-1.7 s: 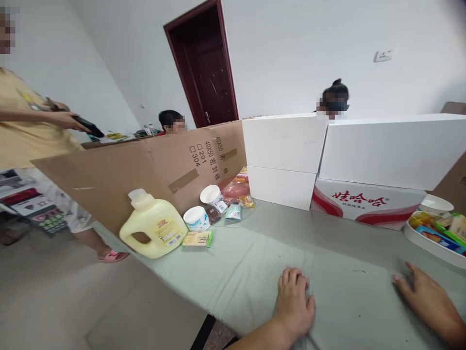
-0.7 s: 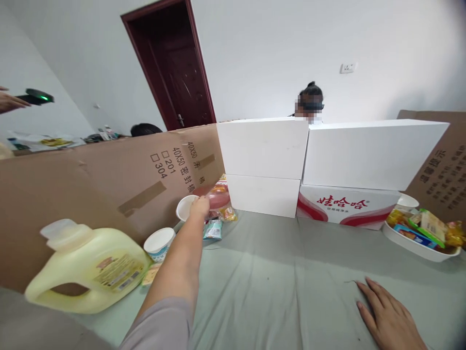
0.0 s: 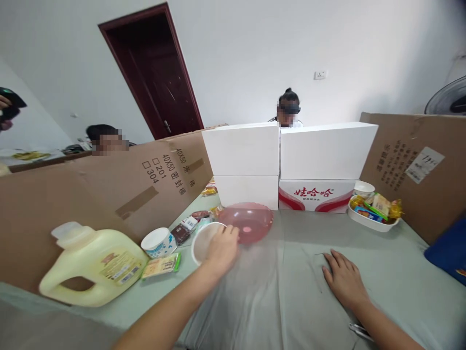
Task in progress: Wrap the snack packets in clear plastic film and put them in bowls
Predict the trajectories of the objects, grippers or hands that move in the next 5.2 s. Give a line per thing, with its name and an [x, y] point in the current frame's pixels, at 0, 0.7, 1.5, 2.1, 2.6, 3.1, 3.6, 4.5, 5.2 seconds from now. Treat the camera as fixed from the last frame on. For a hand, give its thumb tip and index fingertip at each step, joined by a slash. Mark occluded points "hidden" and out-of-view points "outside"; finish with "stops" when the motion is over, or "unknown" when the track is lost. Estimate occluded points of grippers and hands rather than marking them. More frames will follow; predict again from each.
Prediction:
pink translucent plastic bowl: [246, 223] [276, 217] [272, 222] stops
white paper bowl with blue pattern: [207, 243] [279, 231] [360, 246] [355, 244] stops
golden yellow snack packet: [217, 212] [217, 212] [217, 212] [217, 212] [226, 219] [238, 246] [257, 287] [287, 326] [291, 328]
clear plastic film: hidden hidden hidden hidden [225, 217] [239, 244] [258, 283] [292, 319] [290, 317]
white utility knife: [360, 332] [360, 332] [360, 332] [360, 332] [360, 332] [360, 332] [360, 332] [368, 338] [300, 320]
left hand: [233, 237]/[237, 237] [287, 251]/[302, 239] [353, 251]/[357, 244] [208, 205]/[190, 207] [224, 219]/[211, 217] [240, 237]/[231, 225] [265, 292]/[261, 269] [265, 337]/[279, 335] [282, 340]/[290, 330]
right hand: [325, 267]/[325, 256] [326, 267]/[325, 255] [327, 270]/[324, 263] [327, 275]/[324, 262] [327, 274]/[324, 262] [326, 269]/[323, 260] [329, 268]/[324, 261] [369, 338]/[359, 324] [306, 325]/[296, 318]

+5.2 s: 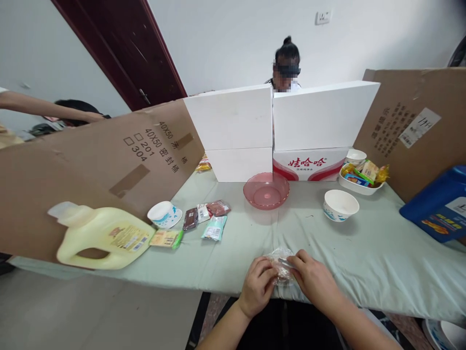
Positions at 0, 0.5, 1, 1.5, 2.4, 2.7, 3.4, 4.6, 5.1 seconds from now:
golden yellow snack packet: [282, 270] [283, 269] [266, 268] [277, 273] [270, 267] [250, 225] [264, 197] stops
clear plastic film: [281, 263] [285, 265] [267, 266] [269, 261] [268, 273] [270, 269] [284, 268] [288, 272] [297, 268]
white utility knife: [289, 264] [338, 263] [368, 270] stops
left hand: [275, 278]/[281, 271] [271, 275]/[273, 272] [249, 264]/[247, 267] [271, 280]/[275, 274] [267, 279]/[270, 257] [255, 232]/[251, 222] [280, 302]/[281, 273] [250, 303]/[258, 310] [269, 260]/[272, 262]
right hand: [294, 267]/[286, 263] [343, 264]/[333, 261] [282, 302]/[270, 299] [288, 268]/[283, 264] [294, 291]/[283, 261] [291, 290]/[288, 256] [303, 276]/[307, 267] [323, 288]/[313, 284] [326, 271]/[326, 279]

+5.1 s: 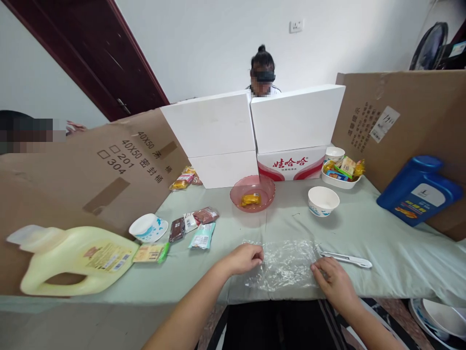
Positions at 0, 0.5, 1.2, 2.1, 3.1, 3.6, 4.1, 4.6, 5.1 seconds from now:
clear plastic film: [285, 266] [287, 261] [278, 262] [277, 263] [281, 263] [292, 292] [268, 261] stops
left hand: [258, 262]/[261, 264] [261, 240]/[262, 236] [276, 276]/[280, 252] [240, 260]/[244, 262] [266, 285]/[263, 256] [290, 319]/[294, 291] [280, 306]/[272, 264] [269, 272]/[272, 268] [274, 293]/[270, 273]
right hand: [312, 266]/[314, 274] [314, 267]/[319, 276] [284, 270]/[280, 248] [313, 261]/[310, 262] [304, 285]/[301, 257] [331, 321]/[319, 318] [270, 243]/[268, 244] [271, 244]/[270, 239] [280, 294]/[269, 272]

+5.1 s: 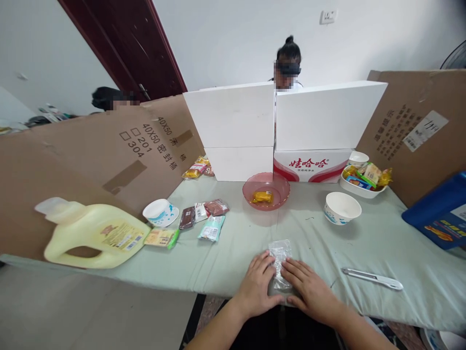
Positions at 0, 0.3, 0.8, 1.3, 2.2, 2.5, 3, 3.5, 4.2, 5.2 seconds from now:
clear plastic film: [280, 264] [282, 266] [279, 257] [280, 251] [339, 197] [341, 203] [343, 214] stops
white utility knife: [373, 278] [373, 278] [373, 278] [373, 278] [373, 278] [373, 278] [373, 278] [359, 277] [325, 266] [317, 263]
teal snack packet: [212, 228] [212, 228] [212, 228] [212, 228] [212, 228] [212, 228] [216, 225] [286, 261] [285, 275] [284, 273]
blue snack packet: hidden hidden hidden hidden hidden hidden hidden [282, 266] [287, 296] [283, 282]
clear plastic film: hidden hidden hidden hidden hidden [212, 228] [216, 225] [291, 260] [288, 290] [287, 271]
left hand: [283, 297]/[279, 275] [279, 285]/[279, 285] [274, 256]/[272, 241] [272, 255]/[275, 249] [273, 259]/[276, 253] [274, 261]/[278, 256] [220, 232]/[213, 219] [280, 242]/[285, 260] [283, 319]/[290, 267] [276, 270]/[283, 268]
right hand: [289, 299]/[278, 274] [289, 293]/[280, 286] [284, 248]/[284, 250] [284, 257]/[276, 255] [337, 201]/[333, 201] [325, 197]/[328, 194] [351, 252]/[349, 248] [358, 277]/[349, 270] [326, 271]/[316, 263] [315, 267]/[307, 259]

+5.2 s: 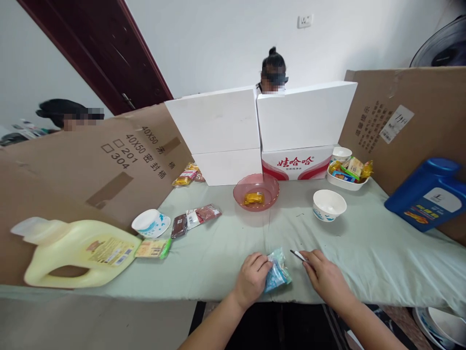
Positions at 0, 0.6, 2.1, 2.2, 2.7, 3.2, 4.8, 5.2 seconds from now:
white utility knife: [302, 258] [305, 277] [345, 252] stops
teal snack packet: [276, 271] [274, 267] [267, 268] [267, 265] [272, 254] [279, 253] [254, 190] [254, 190]
blue snack packet: [275, 280] [277, 275] [285, 326] [285, 320] [300, 256] [302, 260] [256, 193] hidden
clear plastic film: [278, 268] [275, 264] [271, 286] [272, 286] [289, 261] [290, 255] [267, 249] [276, 265]
left hand: [268, 269]/[275, 266] [280, 290]/[276, 274] [270, 308]/[273, 315] [269, 303]/[273, 304] [279, 270]/[272, 252] [279, 271]/[275, 238] [254, 194]/[250, 193] [260, 276]/[262, 256]
right hand: [305, 261]/[298, 255] [316, 275]/[309, 278] [283, 306]/[266, 290] [284, 304]/[275, 297] [303, 242]/[297, 246] [311, 237]/[304, 234] [285, 270]/[291, 244] [305, 257]/[305, 247]

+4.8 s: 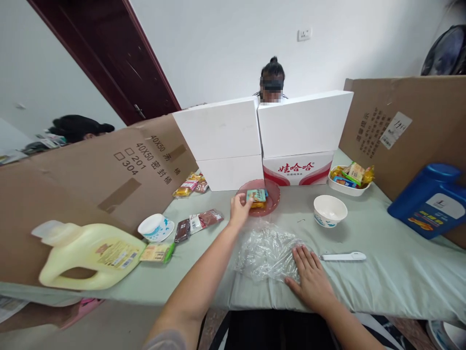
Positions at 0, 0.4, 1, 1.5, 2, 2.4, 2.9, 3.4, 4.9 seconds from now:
clear plastic film: [268, 254] [276, 271] [270, 267] [276, 269] [278, 260] [276, 252] [279, 247] [276, 252] [276, 256]
left hand: [255, 199]/[251, 198] [261, 281]/[263, 261] [249, 253]/[243, 236] [244, 311]/[251, 313] [249, 254]/[253, 255] [248, 252]/[253, 251] [274, 253]/[277, 243] [273, 267]/[274, 243] [257, 258]/[258, 258]
right hand: [286, 277]/[292, 250] [306, 263]/[306, 253] [288, 253]/[295, 234] [314, 309]/[309, 314] [303, 251]/[301, 245] [301, 238]/[298, 239] [301, 234]/[297, 233] [282, 264]/[281, 242] [302, 249]/[302, 251]

